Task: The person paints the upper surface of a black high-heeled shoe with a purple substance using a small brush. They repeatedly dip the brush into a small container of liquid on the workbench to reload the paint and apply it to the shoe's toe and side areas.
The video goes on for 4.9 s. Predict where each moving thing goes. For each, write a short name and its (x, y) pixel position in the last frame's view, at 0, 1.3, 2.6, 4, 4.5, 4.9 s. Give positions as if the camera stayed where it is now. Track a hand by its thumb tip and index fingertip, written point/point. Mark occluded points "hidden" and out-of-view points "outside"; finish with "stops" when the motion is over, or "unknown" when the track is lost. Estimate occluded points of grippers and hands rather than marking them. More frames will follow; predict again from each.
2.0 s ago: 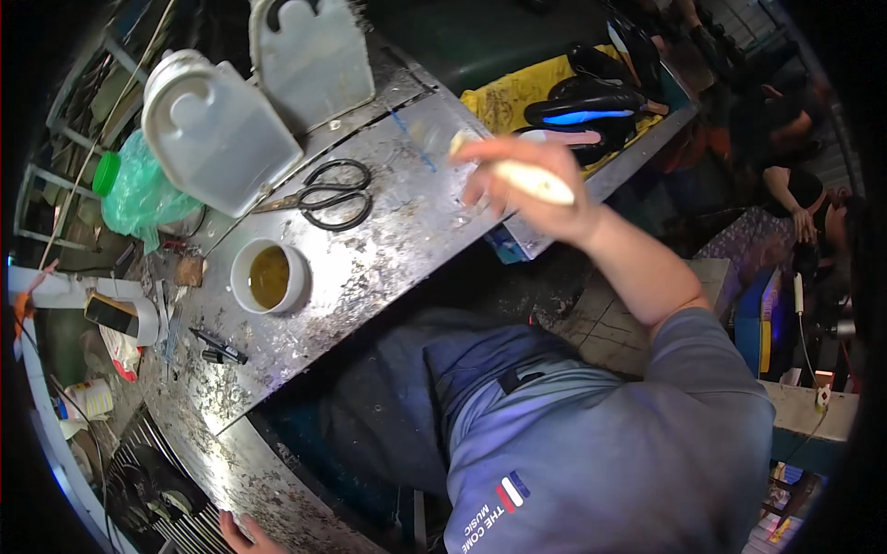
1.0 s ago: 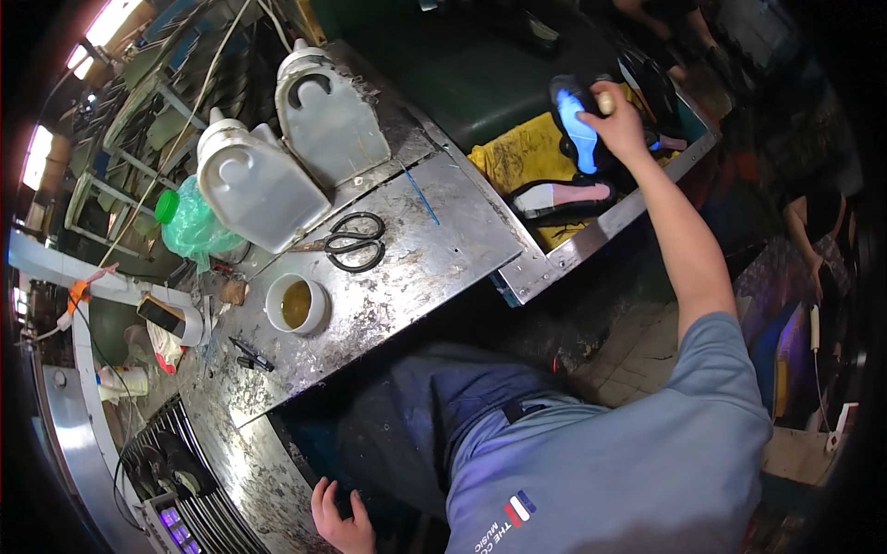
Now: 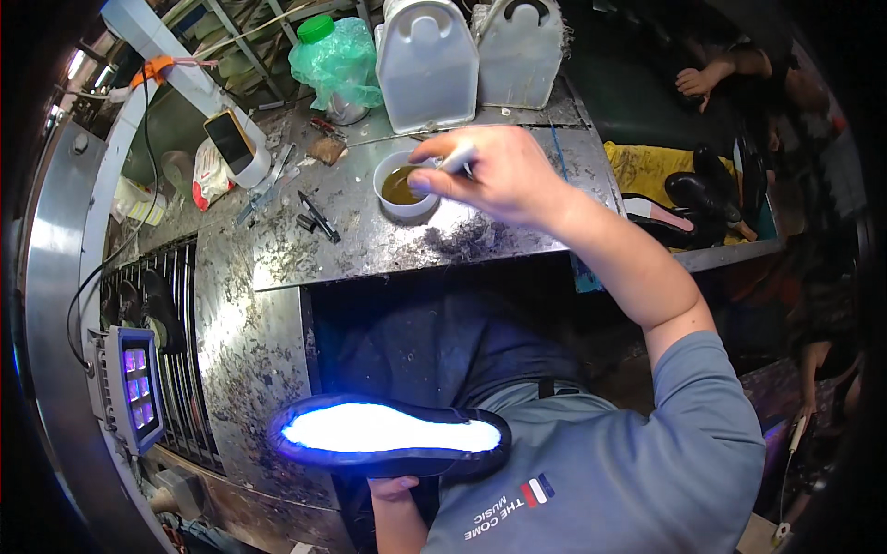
small brush with cream handle: (443, 163) (424, 239) (429, 383) (462, 422) (421, 401) (418, 399)
black shoe with white underside: (388, 435) (356, 448) (356, 454) (347, 447) (356, 444) (360, 443)
left hand: (425, 482)/(390, 424) (342, 472)/(341, 462) (334, 467)/(333, 456) (363, 456)/(310, 424) (422, 486)/(368, 448) (416, 495)/(380, 446)
right hand: (419, 177)/(428, 163) (414, 264)/(397, 241) (408, 423)/(397, 419) (419, 443)/(394, 436) (367, 418)/(344, 407) (380, 413)/(360, 407)

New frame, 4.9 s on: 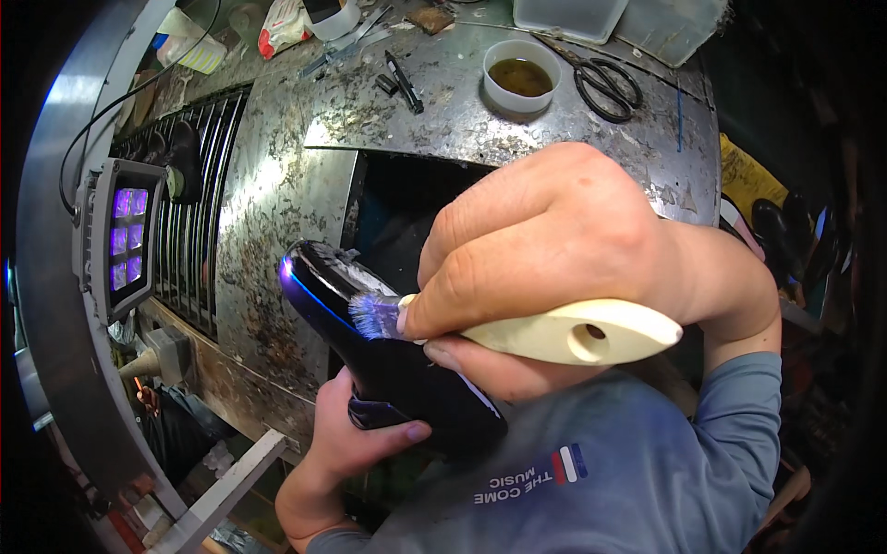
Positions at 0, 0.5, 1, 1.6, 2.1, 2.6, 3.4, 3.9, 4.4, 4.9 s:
small brush with cream handle: (513, 330) (495, 323) (497, 333) (543, 69) (557, 74) (535, 184) (503, 344) (520, 367) (553, 371) (576, 389)
left hand: (428, 429)/(401, 357) (402, 412)/(407, 354) (377, 389)/(396, 338) (348, 375)/(372, 341) (342, 369)/(374, 335) (375, 376)/(386, 328) (368, 368)/(378, 326) (365, 366)/(373, 329) (328, 362)/(362, 325) (332, 349)/(368, 312)
right hand: (450, 333)/(429, 319) (448, 335)/(430, 322) (458, 350)/(447, 339) (535, 75)/(536, 62) (541, 75)/(541, 61) (505, 201)/(492, 171) (472, 355)/(462, 338) (503, 370)/(516, 344) (525, 374)/(548, 346) (551, 383)/(576, 341)

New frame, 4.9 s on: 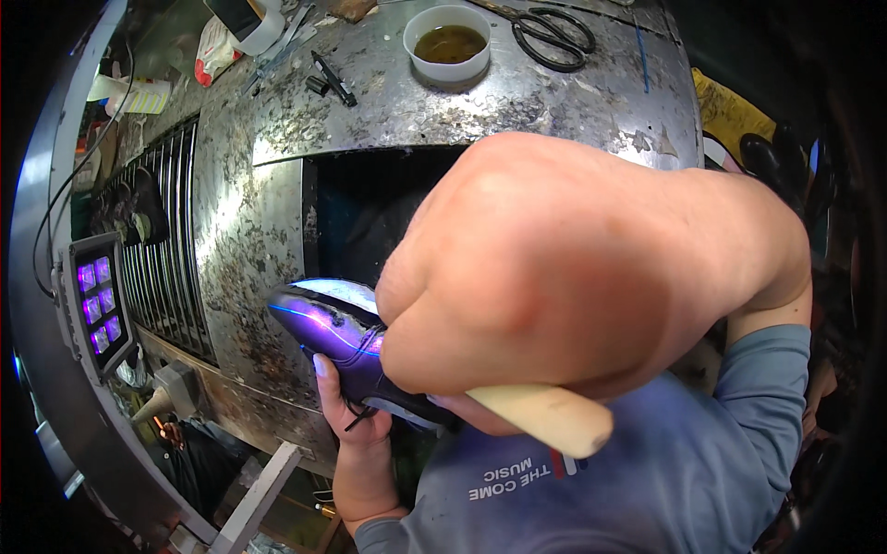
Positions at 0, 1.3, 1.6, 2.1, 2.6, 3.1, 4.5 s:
small brush with cream handle: (513, 404) (556, 148) (519, 4) outside (482, 33) (407, 343) (446, 333)
black shoe with white underside: (353, 346) (370, 352) (362, 351) (357, 342) (343, 352) (324, 390) (323, 379)
left hand: (309, 361)/(341, 317) (367, 341)/(415, 302) (379, 336)/(430, 300) (386, 341)/(438, 299) (393, 341)/(439, 297) (383, 348)/(402, 335) (405, 377)/(405, 391)
right hand: (486, 396)/(504, 350) (475, 159)/(443, 108) (498, 16)/outside (453, 1)/outside (455, 43)/(452, 25) (355, 365)/(355, 335) (395, 365)/(373, 358)

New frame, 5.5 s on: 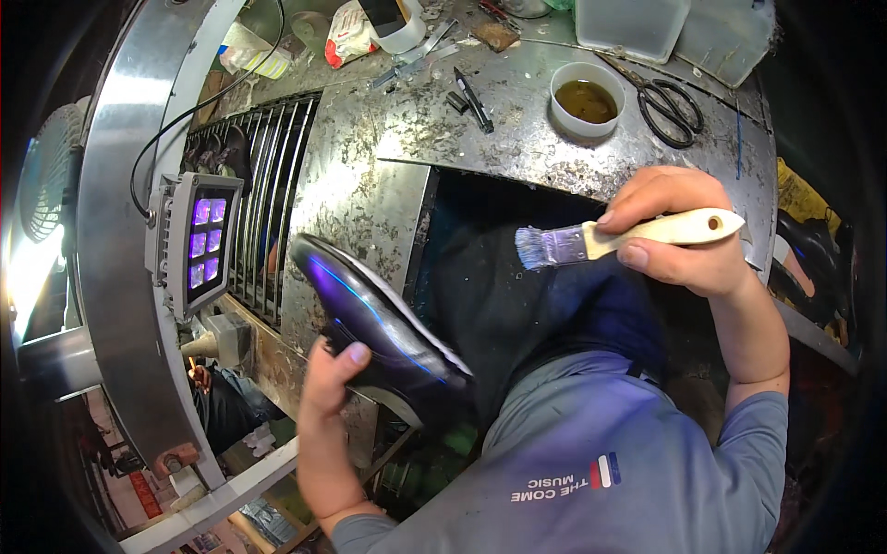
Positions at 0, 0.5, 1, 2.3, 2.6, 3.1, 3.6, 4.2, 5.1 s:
small brush with cream handle: (626, 237) (641, 207) (623, 170) (789, 216) (847, 220) hidden (655, 107) (618, 57) (584, 291)
black shoe with white underside: (381, 332) (249, 200) (270, 160) (262, 161) stops
black shoe with white and orange underside: hidden hidden hidden hidden (825, 229) (793, 313) (485, 349) (444, 378) (469, 394)
left hand: (362, 347)/(376, 318) (243, 210)/(225, 217) (260, 165)/(237, 175) (483, 331)/(473, 311) (484, 335)/(477, 315) (593, 369)/(568, 226) (481, 421)/(486, 325) (483, 403)/(452, 354) (440, 406)/(449, 404)
right hand: (623, 258)/(606, 229) (640, 228)/(632, 199) (621, 190)/(612, 161) (792, 238)/(791, 211) (830, 216)/(851, 207) unknown

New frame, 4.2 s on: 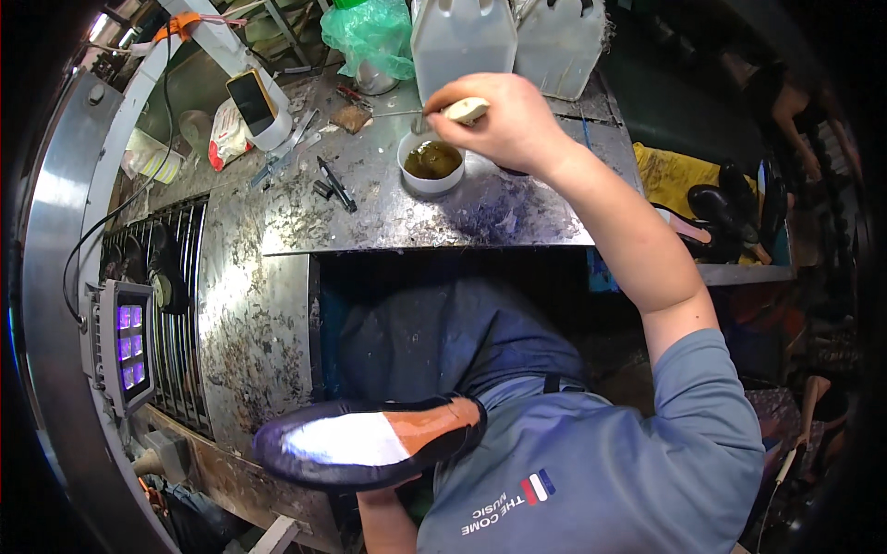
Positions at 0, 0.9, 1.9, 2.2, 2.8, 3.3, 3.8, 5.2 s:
small brush with cream handle: (450, 114) (448, 323) (438, 356) (458, 365) (496, 389) (524, 404) (524, 407) (448, 378)
black shoe with white and orange underside: (369, 440) (388, 443) (383, 444) (382, 442) (381, 433) (381, 430) (372, 427) (369, 415)
left hand: (413, 454)/(369, 417) (367, 461)/(370, 454) (364, 461)/(366, 451) (358, 451)/(360, 442) (346, 431)/(343, 421) (338, 430)/(330, 404) (363, 425)/(321, 393) (408, 464)/(368, 413)
right hand: (434, 124)/(433, 108) (431, 354)/(410, 328) (418, 396)/(410, 389) (436, 406)/(426, 399) (462, 419)/(451, 417) (480, 430)/(469, 426) (471, 425)/(457, 422) (406, 392)/(383, 384)

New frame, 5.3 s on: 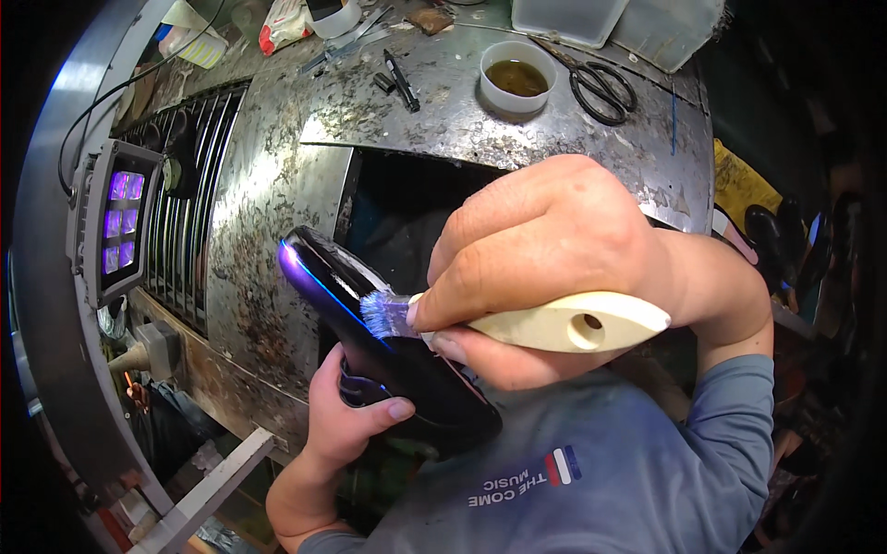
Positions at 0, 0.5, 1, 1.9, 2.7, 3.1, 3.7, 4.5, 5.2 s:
small brush with cream handle: (513, 320) (503, 327) (514, 309) (560, 58) (489, 296) (515, 343) (555, 360) (603, 377) (532, 68)
black shoe with white and orange underside: (387, 343) (399, 356) (400, 360) (392, 356) (395, 356) (381, 351) (379, 356) (393, 353) (380, 335)
left hand: (411, 406)/(383, 340) (386, 380)/(401, 328) (367, 362)/(393, 323) (340, 364)/(365, 327) (372, 375)/(383, 318) (362, 367)/(369, 329) (322, 355)/(351, 320) (334, 332)/(385, 294) (388, 336)/(445, 312)
right hand: (457, 330)/(433, 315) (459, 339)/(444, 325) (477, 309)/(463, 286) (541, 67)/(542, 52) (438, 315)/(428, 298) (470, 357)/(460, 340) (509, 368)/(504, 353) (532, 385)/(526, 357) (523, 73)/(521, 63)

